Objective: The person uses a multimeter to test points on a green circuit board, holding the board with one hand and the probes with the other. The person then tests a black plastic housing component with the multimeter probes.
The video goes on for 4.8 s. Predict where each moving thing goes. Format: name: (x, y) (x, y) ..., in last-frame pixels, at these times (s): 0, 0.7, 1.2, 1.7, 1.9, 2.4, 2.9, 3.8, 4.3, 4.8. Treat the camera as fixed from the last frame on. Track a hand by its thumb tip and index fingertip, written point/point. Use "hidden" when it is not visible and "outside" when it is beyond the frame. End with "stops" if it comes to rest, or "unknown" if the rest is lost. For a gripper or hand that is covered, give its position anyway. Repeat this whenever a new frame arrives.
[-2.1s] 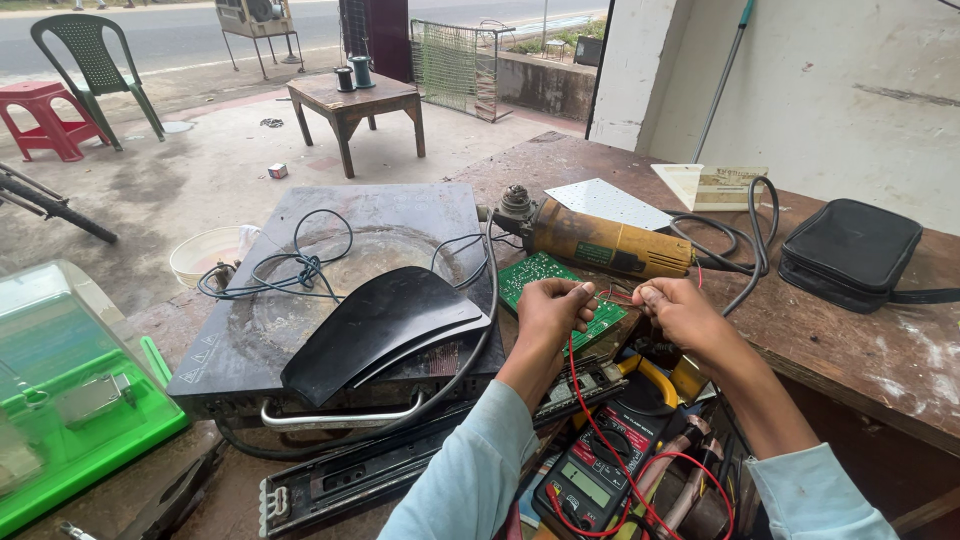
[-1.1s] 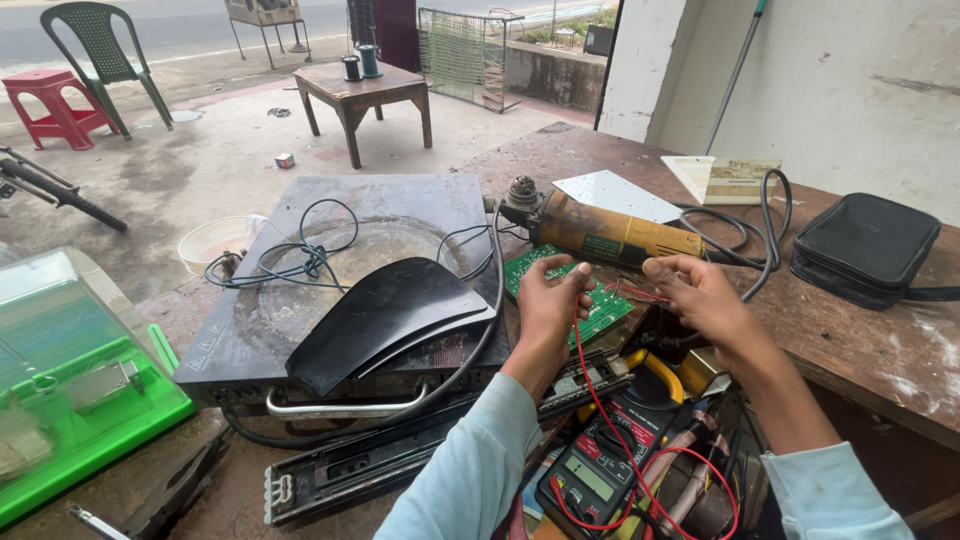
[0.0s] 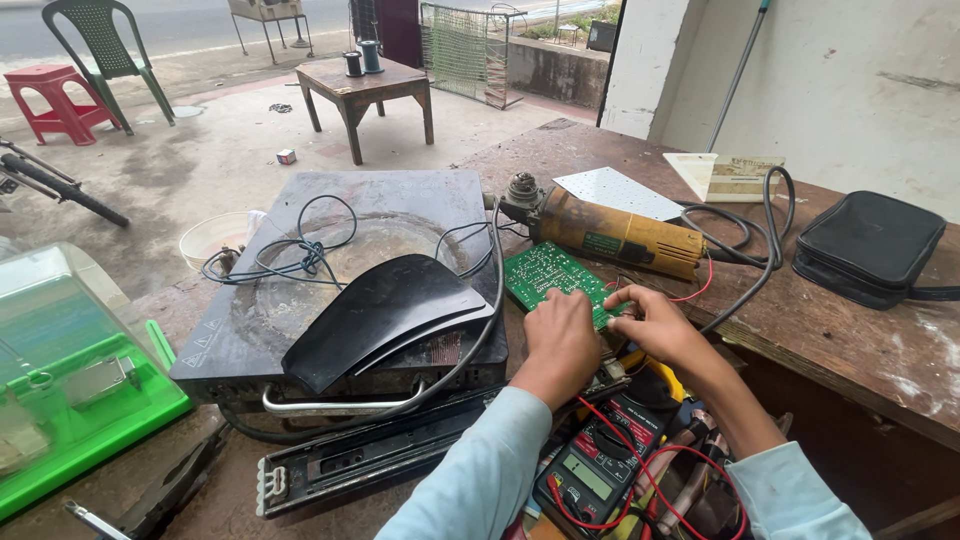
green circuit board: (566, 288) (595, 263) (608, 301) (609, 328) stops
red multimeter probe: hidden hidden hidden hidden hidden hidden (563, 283) (577, 295) (584, 300) (581, 289)
black multimeter probe: (631, 310) (680, 281) hidden hidden hidden (669, 315) (673, 310) (642, 314) (635, 302) (631, 311)
left hand: (590, 336)/(577, 320) (612, 292)/(606, 284) (568, 262)/(568, 276) (563, 278)/(543, 262) (558, 290)/(546, 249) (555, 291)/(553, 283) (564, 286)/(559, 285) (575, 306)/(580, 303) (575, 320)/(566, 298) (584, 287)/(570, 291)
right hand: (610, 324)/(606, 309) (681, 260)/(671, 248) (648, 282)/(657, 308) (634, 303)/(649, 346) (644, 295)/(660, 336) (674, 303)/(653, 306) (669, 291)/(663, 287) (646, 316)/(630, 307) (630, 296)/(623, 291) (623, 305)/(617, 298)

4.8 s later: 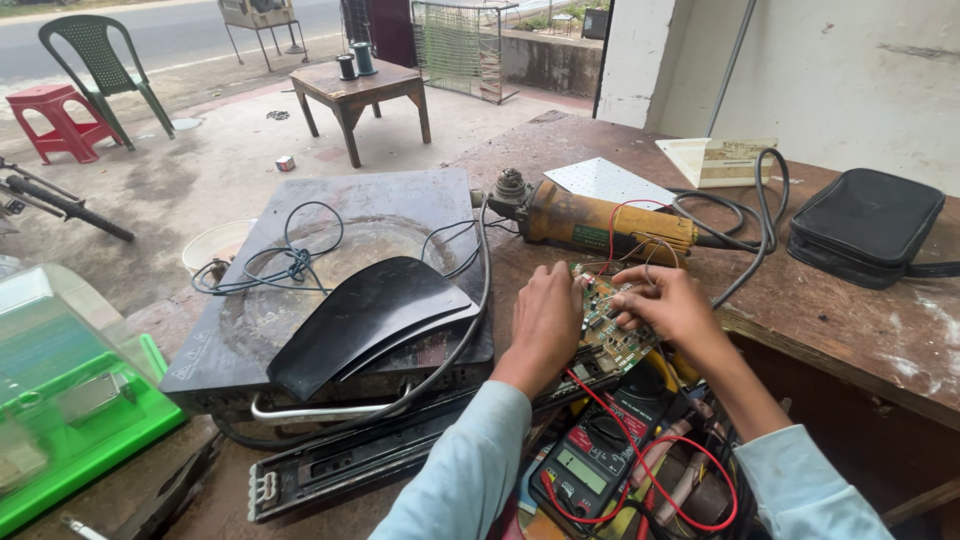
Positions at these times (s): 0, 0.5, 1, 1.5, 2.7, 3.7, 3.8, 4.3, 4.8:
black multimeter probe: (630, 301) (625, 315) (618, 319) (621, 313) (625, 311) stops
left hand: (580, 280)/(566, 285) (574, 299)/(572, 297) (565, 317)/(551, 300) (551, 323)/(550, 293) (577, 315)/(582, 303) stops
right hand: (621, 295)/(616, 289) (605, 302)/(606, 303) (597, 310)/(600, 305) (602, 305)/(605, 303) (606, 310)/(612, 307) stops

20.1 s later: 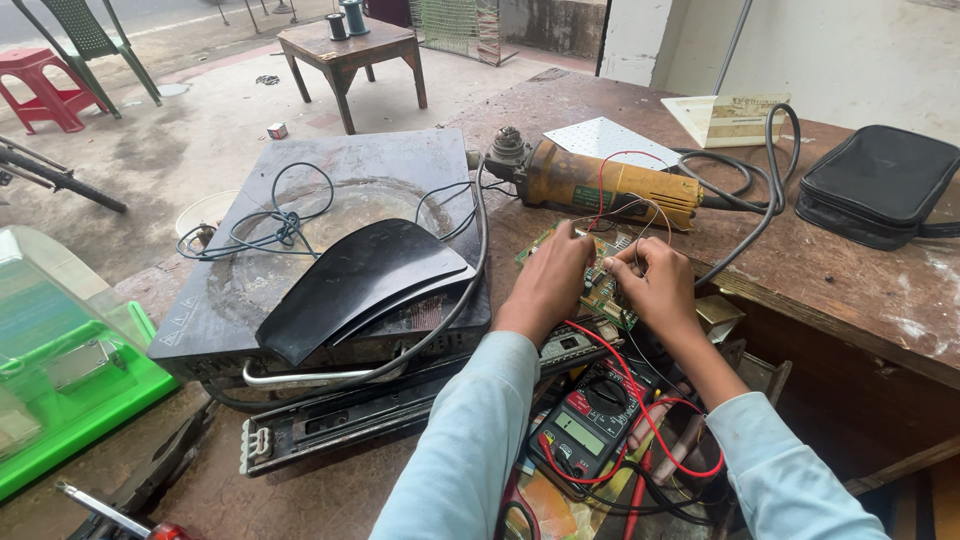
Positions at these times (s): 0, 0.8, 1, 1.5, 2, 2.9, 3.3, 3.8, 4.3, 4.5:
green circuit board: (594, 278) (594, 278) (594, 278) (594, 278) (594, 278) (594, 278) (594, 278) (594, 278) (613, 280) (582, 259)
red multimeter probe: hidden (597, 231) (603, 236) (603, 229) (608, 227) (608, 228) (607, 227) (605, 228) (634, 222) (666, 254)
left hand: (578, 259)/(585, 255) (593, 232)/(581, 238) (598, 236)/(585, 241) (598, 238)/(599, 230) (595, 242)/(603, 225) (594, 244)/(606, 229) (594, 243)/(603, 227) (596, 240)/(598, 231) (621, 238)/(627, 220) (651, 274)/(659, 254)
right hand: (608, 261)/(620, 262) (622, 231)/(622, 238) (634, 226)/(627, 233) (633, 227)/(626, 233) (632, 226)/(627, 234) (632, 230)/(625, 233) (629, 232)/(623, 235) (629, 233)/(625, 236) (624, 267)/(623, 275) (626, 305)/(623, 302)

